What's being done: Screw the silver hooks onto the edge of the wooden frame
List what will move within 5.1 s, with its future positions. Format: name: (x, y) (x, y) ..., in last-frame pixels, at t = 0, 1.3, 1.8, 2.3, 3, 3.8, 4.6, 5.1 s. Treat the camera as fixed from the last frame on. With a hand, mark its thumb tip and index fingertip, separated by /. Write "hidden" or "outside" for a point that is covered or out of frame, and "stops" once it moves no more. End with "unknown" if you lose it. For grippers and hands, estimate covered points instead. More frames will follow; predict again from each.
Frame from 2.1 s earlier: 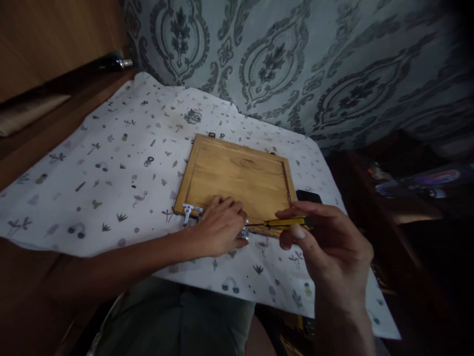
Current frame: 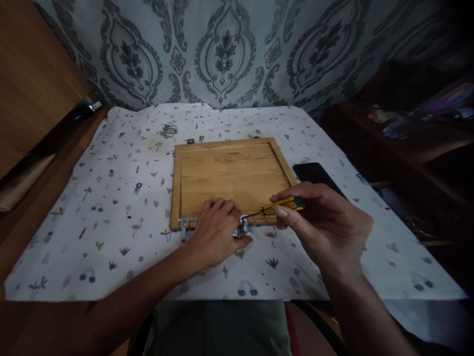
right hand: (270, 204)/(278, 198) (259, 205)/(266, 202) (273, 210)/(277, 206) (268, 209)/(271, 205) (267, 213)/(273, 207) (270, 210)/(270, 204) (286, 207)/(286, 200) unknown

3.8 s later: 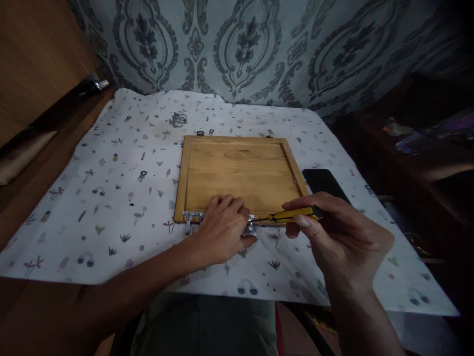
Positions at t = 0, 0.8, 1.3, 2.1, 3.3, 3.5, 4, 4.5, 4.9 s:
yellow and black screwdriver: (290, 215) (301, 216) (295, 216) (286, 215) (299, 215) (298, 215) (291, 213) (285, 211) (286, 213)
right hand: (288, 212)/(289, 206) (307, 210)/(310, 203) unknown

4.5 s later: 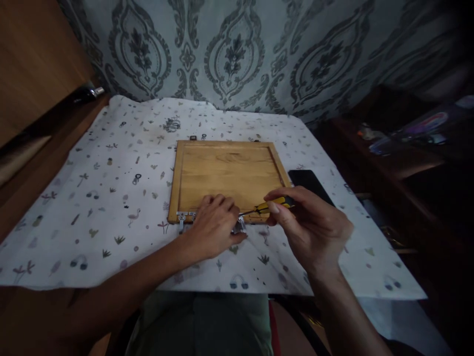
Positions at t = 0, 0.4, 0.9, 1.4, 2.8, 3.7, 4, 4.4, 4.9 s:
yellow and black screwdriver: (268, 206) (268, 208) (272, 206) (287, 201) (266, 203) (272, 203) (271, 201) (276, 199) (281, 197)
left hand: (245, 233)/(234, 218) (245, 234)/(234, 218) (266, 216)/(255, 198) (292, 204)/(293, 205) (283, 191)/(279, 195) (292, 192)/(285, 195) (295, 193)/(287, 196) (298, 199)/(285, 197) (296, 194)/(283, 200)
right hand: (265, 201)/(265, 198) (265, 201)/(263, 200) (266, 200)/(265, 200) (268, 205)/(296, 187) (241, 228)/(242, 238) stops

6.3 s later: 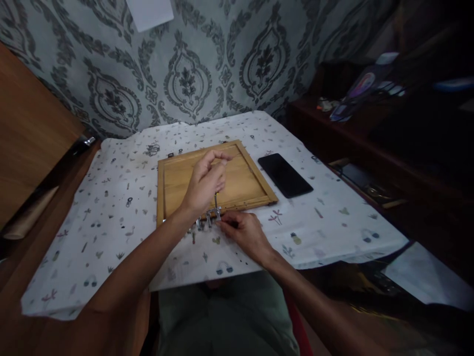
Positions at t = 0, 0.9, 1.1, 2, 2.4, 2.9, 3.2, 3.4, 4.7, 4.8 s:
left hand: (230, 158)/(228, 162) (229, 160)/(227, 161) (237, 163)/(235, 165) (237, 154)/(230, 162) (229, 148)/(225, 161) (230, 152)/(223, 162) (229, 150)/(225, 162) (230, 151)/(226, 162) (233, 152)/(230, 164) (240, 158)/(234, 168)

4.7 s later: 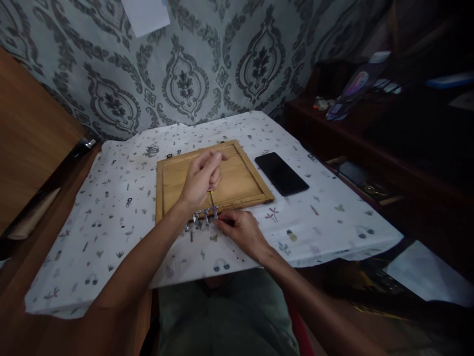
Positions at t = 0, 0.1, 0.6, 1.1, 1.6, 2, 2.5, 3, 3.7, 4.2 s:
yellow and black screwdriver: (210, 189) (211, 190) (212, 194) (212, 191) (209, 190) (208, 191) (208, 190) (210, 190) (194, 183) (176, 189)
left hand: (226, 151)/(224, 162) (232, 156)/(228, 167) (233, 156)/(224, 167) (231, 153)/(226, 161) (226, 156)/(225, 161) (225, 156)/(225, 159) (227, 158)/(225, 161) (225, 160)/(222, 166) (198, 179)/(196, 168) (181, 186)/(178, 174)

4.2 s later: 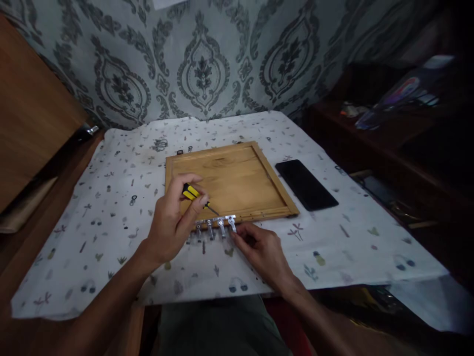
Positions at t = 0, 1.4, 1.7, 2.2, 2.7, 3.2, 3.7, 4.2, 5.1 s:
yellow and black screwdriver: (199, 199) (233, 200) (233, 199) (242, 203) (236, 199) (237, 196) (239, 191) (241, 191) (234, 201)
left hand: (205, 195)/(202, 180) (242, 201)/(245, 189) (242, 201)/(244, 189) (249, 206)/(254, 194) (246, 201)/(247, 192) (252, 194)/(248, 194) (263, 170)/(244, 200) (273, 173)/(245, 203) (250, 164)/(231, 196)

